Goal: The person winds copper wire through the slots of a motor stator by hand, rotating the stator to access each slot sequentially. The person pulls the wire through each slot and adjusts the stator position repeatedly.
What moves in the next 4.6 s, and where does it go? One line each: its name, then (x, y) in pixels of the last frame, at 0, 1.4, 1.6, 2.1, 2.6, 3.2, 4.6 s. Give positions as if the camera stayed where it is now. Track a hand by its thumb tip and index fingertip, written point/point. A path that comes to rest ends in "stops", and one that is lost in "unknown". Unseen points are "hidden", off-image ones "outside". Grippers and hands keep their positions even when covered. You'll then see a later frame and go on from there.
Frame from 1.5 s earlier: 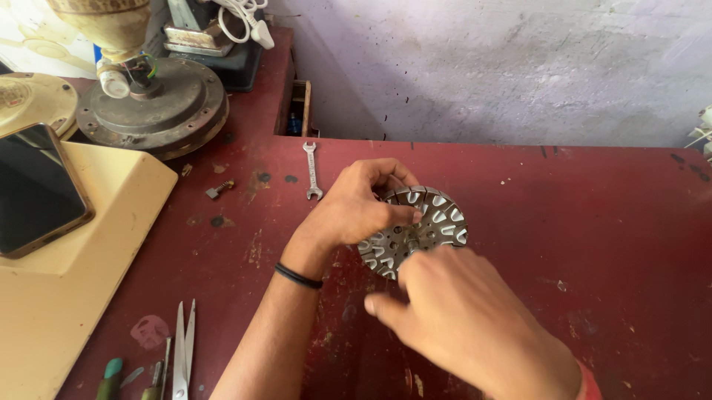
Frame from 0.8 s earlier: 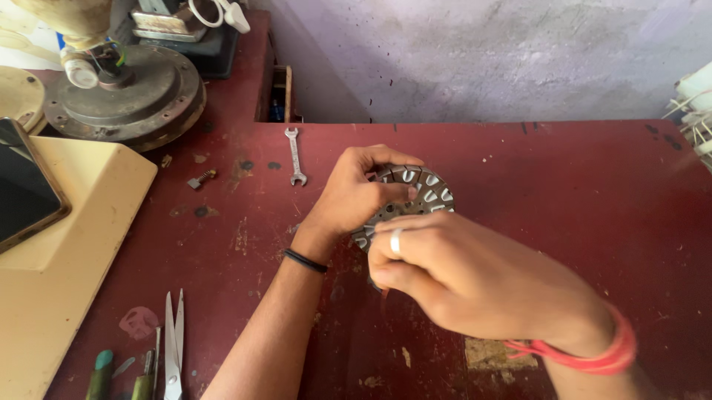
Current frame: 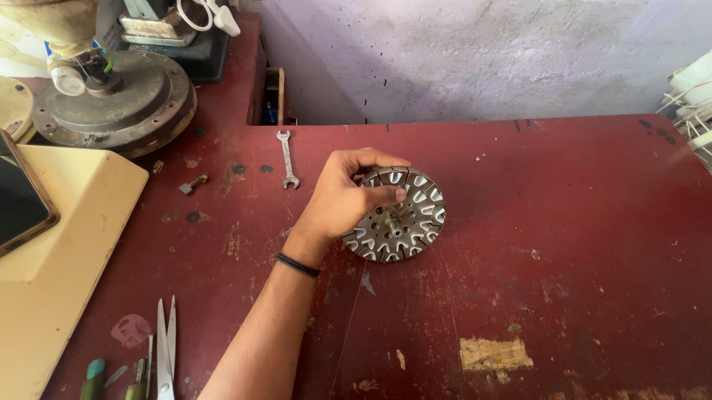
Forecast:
thin copper wire: (352, 313) (402, 293) (399, 290) (404, 287) (403, 278) (405, 289) hidden
left hand: (401, 196)/(408, 172) (372, 166)/(394, 162) (367, 166)/(387, 165) (372, 166)/(392, 160) (371, 161)/(388, 148) (390, 172)/(397, 153) (404, 195)/(411, 169)
right hand: outside (409, 186)/(409, 165) (409, 188)/(406, 163) (403, 196)/(405, 164) (402, 195)/(399, 150) (410, 189)/(403, 160) (534, 187)/(510, 177)

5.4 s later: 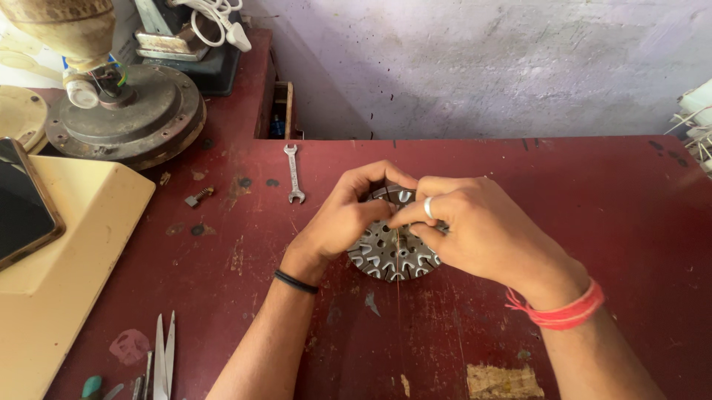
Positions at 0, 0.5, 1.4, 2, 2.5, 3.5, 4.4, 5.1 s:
round slotted metal motor stator: (397, 233) (397, 232) (403, 231) (398, 230) (396, 230) (406, 232) (406, 225) (411, 213)
thin copper wire: (398, 291) (439, 366) (454, 311) (439, 321) (436, 312) (411, 369) (406, 349) hidden
left hand: (387, 214)/(414, 190) (406, 220)/(415, 190) (412, 223)/(418, 166) (409, 217)/(403, 180) (377, 180)/(391, 185) (399, 185)/(404, 186) (414, 212)/(411, 181) (419, 184)/(410, 161)
right hand: (409, 231)/(395, 221) (431, 240)/(423, 231) (422, 178)/(416, 165) (419, 233)/(422, 234) (406, 221)/(408, 216) (404, 305)/(411, 312) (405, 365)/(405, 368) outside

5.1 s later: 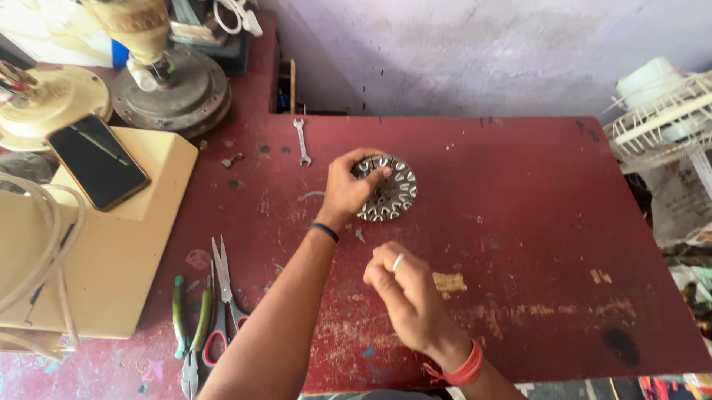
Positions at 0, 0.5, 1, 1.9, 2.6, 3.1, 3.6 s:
round slotted metal motor stator: (383, 188) (378, 199) (378, 202) (376, 201) (375, 198) (373, 204) (367, 216)
left hand: (387, 171)/(383, 157) (383, 181)/(379, 170) (379, 181)/(377, 173) (374, 187)/(372, 169) (373, 184)/(371, 170) (365, 188)/(367, 176) (358, 215)/(333, 187)
right hand: (371, 265)/(379, 285) (350, 353)/(368, 370) (346, 393)/(363, 392) (373, 227)/(365, 241) (363, 350)/(374, 355) (338, 371)/(339, 364) (379, 210)/(371, 184)

